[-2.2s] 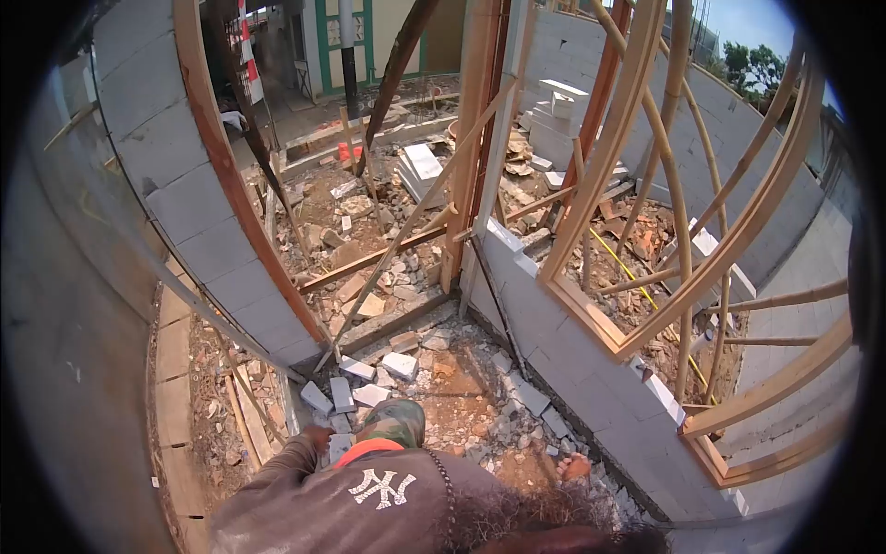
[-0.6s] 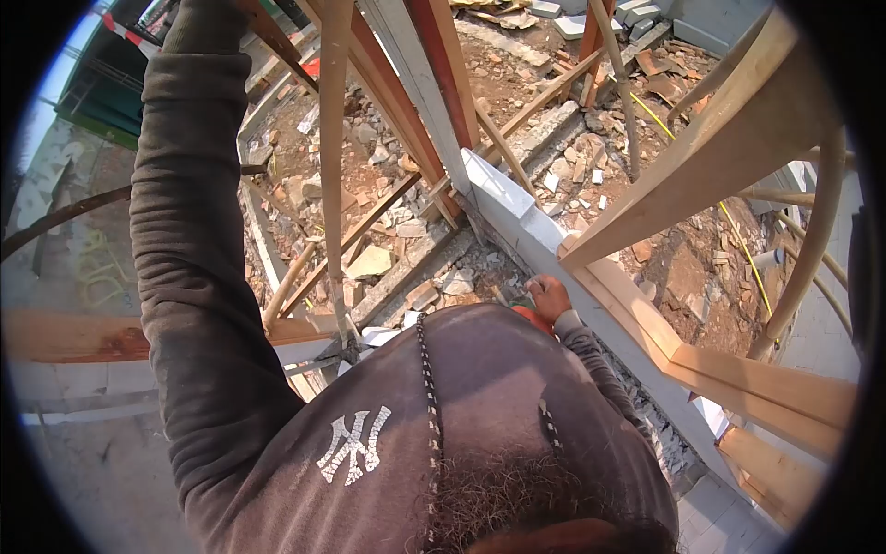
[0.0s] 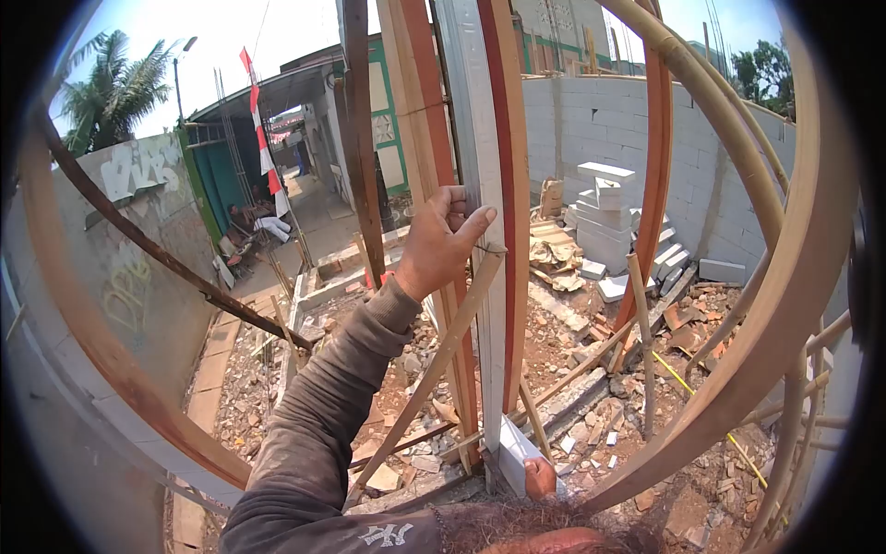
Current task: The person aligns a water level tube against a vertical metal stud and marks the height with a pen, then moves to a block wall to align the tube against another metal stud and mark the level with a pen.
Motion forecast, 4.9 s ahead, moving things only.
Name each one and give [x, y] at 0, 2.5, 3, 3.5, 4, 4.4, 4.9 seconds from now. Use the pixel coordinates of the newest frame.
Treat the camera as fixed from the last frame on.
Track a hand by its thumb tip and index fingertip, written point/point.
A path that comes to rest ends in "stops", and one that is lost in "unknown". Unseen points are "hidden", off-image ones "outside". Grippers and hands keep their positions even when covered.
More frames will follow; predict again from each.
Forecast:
left hand: [489, 212]/[479, 199] [452, 239]/[502, 250] [421, 394]/[421, 380] [416, 425]/[412, 418] stops
right hand: [525, 463]/[525, 464] [534, 510]/[530, 511] [530, 480]/[536, 473] [524, 479]/[534, 466] stops

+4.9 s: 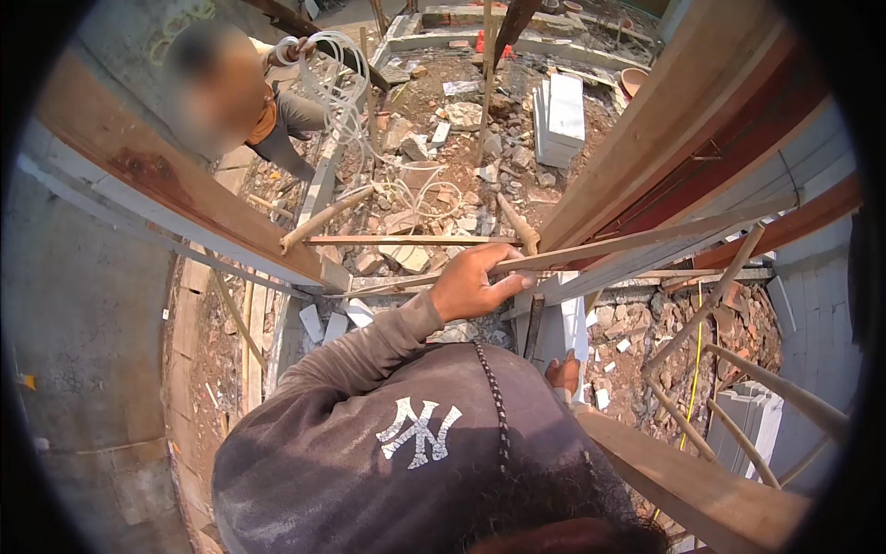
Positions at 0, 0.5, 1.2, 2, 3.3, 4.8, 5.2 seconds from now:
left hand: [527, 283]/[521, 266] [521, 276]/[516, 254] [520, 186]/[528, 181] [615, 77]/[620, 72] unknown
right hand: [555, 361]/[573, 350] [554, 362]/[573, 351] [554, 359]/[574, 353] [570, 364]/[586, 364] [559, 381]/[573, 386] [543, 355]/[557, 351] [537, 353]/[552, 345]

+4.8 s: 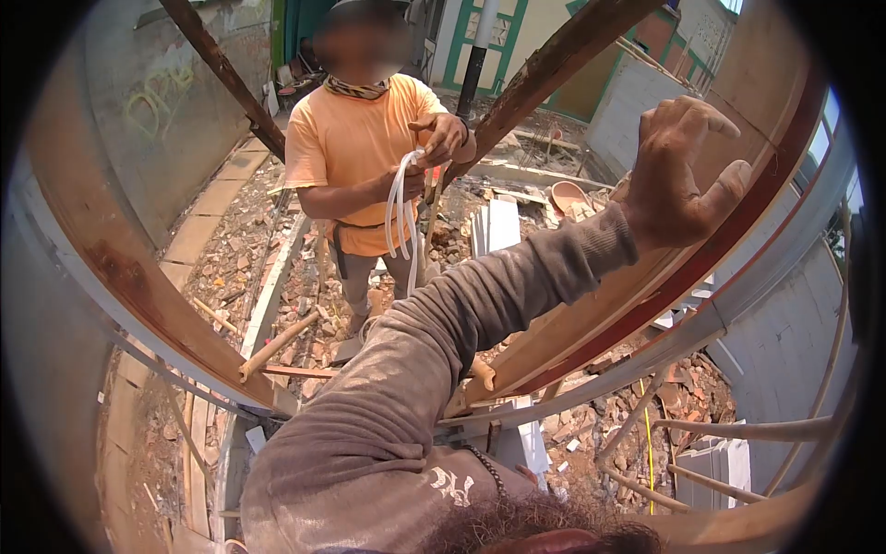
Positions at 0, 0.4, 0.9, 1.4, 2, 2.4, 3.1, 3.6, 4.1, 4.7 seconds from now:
clear water level tube: [404, 215] [404, 215] [404, 215] [404, 215] [404, 215] [404, 215] [421, 282] [454, 284] [500, 351] [569, 468]
small blue pen: hidden hidden hidden hidden [613, 265] [605, 243] [688, 353] hidden hidden hidden
left hand: [729, 177]/[720, 140] [687, 272]/[688, 244] [645, 272]/[650, 249] [515, 336]/[522, 318] [342, 312]/[347, 287] [354, 294]/[356, 276] [489, 217]/[482, 187] [506, 286]/[509, 272] [509, 376]/[513, 370] [578, 415]/[584, 392]
right hand: [503, 471]/[515, 464] [498, 470]/[510, 461] [520, 470]/[528, 467] [707, 441]/[700, 427] [573, 262]/[566, 244] [564, 238]/[559, 236] [666, 346]/[644, 320] [568, 411]/[556, 408] [532, 372]/[520, 361] [624, 497]/[613, 488]

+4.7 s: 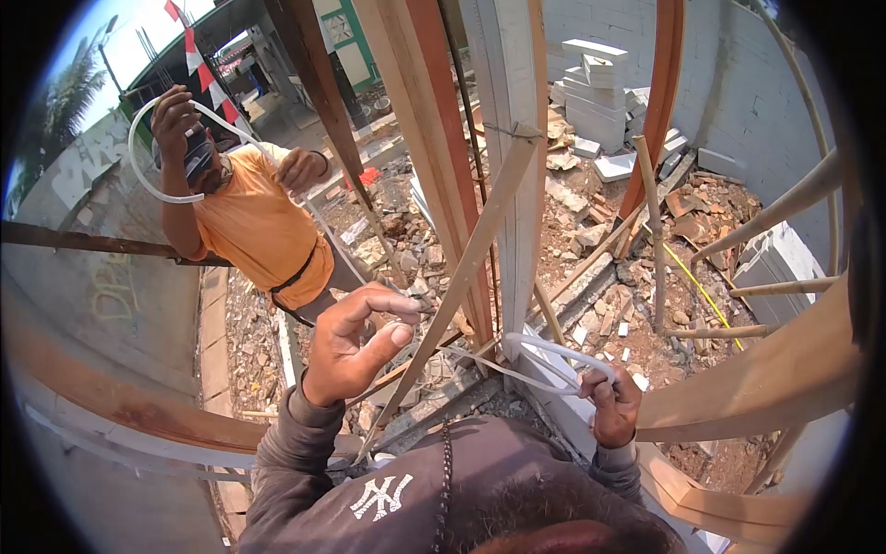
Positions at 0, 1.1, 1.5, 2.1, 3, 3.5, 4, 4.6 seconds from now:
clear water level tube: [547, 374] hidden hidden [516, 51] [520, 73] [514, 99] [532, 94] [534, 149]

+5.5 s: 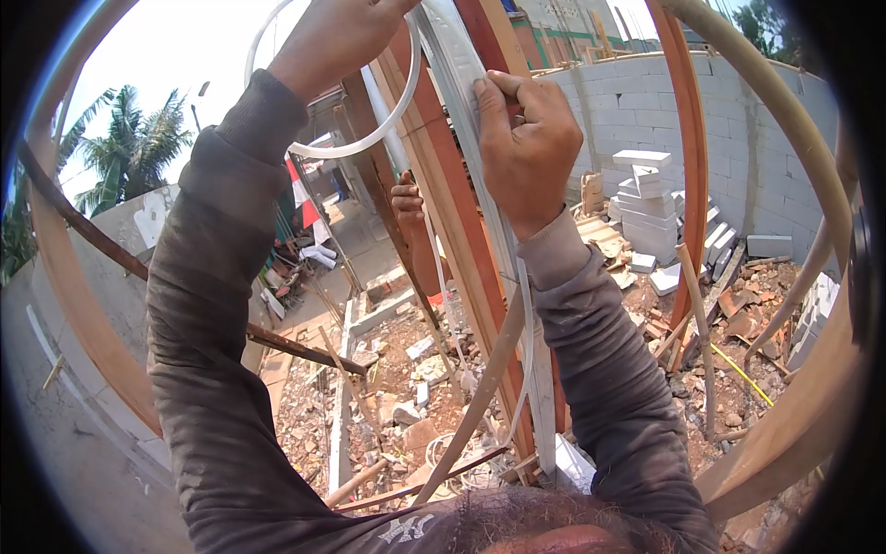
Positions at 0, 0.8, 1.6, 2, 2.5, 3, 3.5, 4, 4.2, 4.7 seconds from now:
clear water level tube: [519, 263] [518, 264] [518, 246] [516, 223] [517, 231] [519, 242] [528, 243] [541, 232] stops
small blue pen: hidden hidden [546, 134] [618, 275] [627, 292] [583, 333] [553, 318] [568, 315] [574, 314] [608, 108]
left hand: [396, 16]/outside outside [481, 33]/[470, 46] [471, 33]/[464, 45] [447, 40]/[467, 38] [455, 36]/[467, 39] [466, 38]/[479, 34] [464, 29]/[464, 41] [468, 28]/[466, 39] [432, 57]/[456, 42]
right hand: [485, 84]/[493, 77] [495, 115]/[503, 110] [508, 115]/[519, 108] [630, 276]/[619, 267] [628, 300]/[624, 297] [558, 334]/[577, 307] [534, 339]/[548, 318] [551, 325]/[557, 310] [555, 325]/[567, 301] [611, 116]/[596, 99]

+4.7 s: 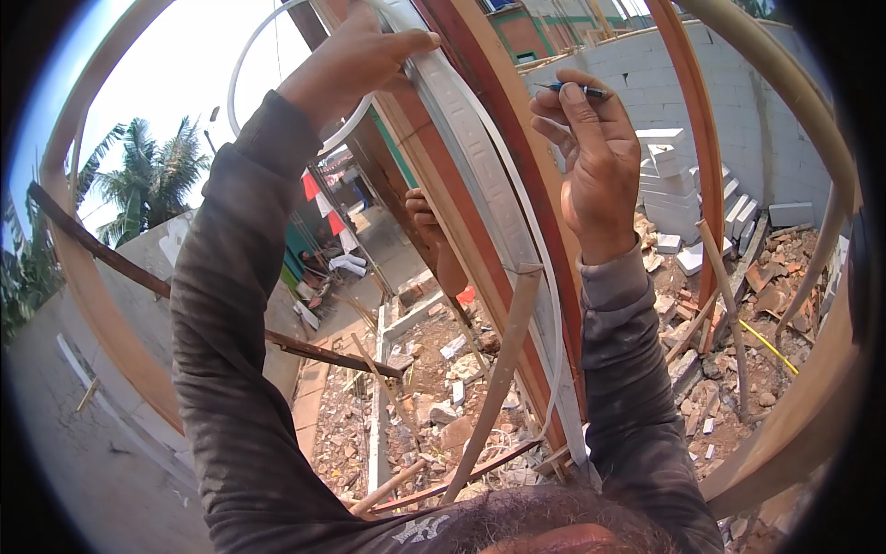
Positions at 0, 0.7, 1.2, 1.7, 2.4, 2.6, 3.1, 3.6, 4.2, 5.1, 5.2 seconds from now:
clear water level tube: [530, 222] [477, 142] [469, 115] [465, 110] [461, 109] [458, 108] [456, 105] [456, 101] [452, 93] [429, 65] [428, 66]
small blue pen: [579, 90] [496, 74] [492, 75] [489, 72] [487, 66] [482, 58] [474, 45] [469, 44] stops
left hand: [408, 68]/[430, 50] [413, 42]/[420, 36] [395, 76]/[425, 33] [398, 81]/[430, 35] [397, 78]/[428, 35] [393, 74]/[420, 45] [394, 65]/[417, 36] [373, 34]/[374, 37] [385, 27]/[398, 5] stops
right hand: [581, 97]/[567, 83] [489, 71]/[483, 58] [491, 75]/[477, 69] [486, 72]/[475, 64] [485, 66]/[472, 59] [481, 59]/[468, 52] [471, 45]/[459, 39] [465, 46]/[459, 35] [465, 38]/[454, 33] [456, 34]/[450, 28] [458, 33]/[449, 30]

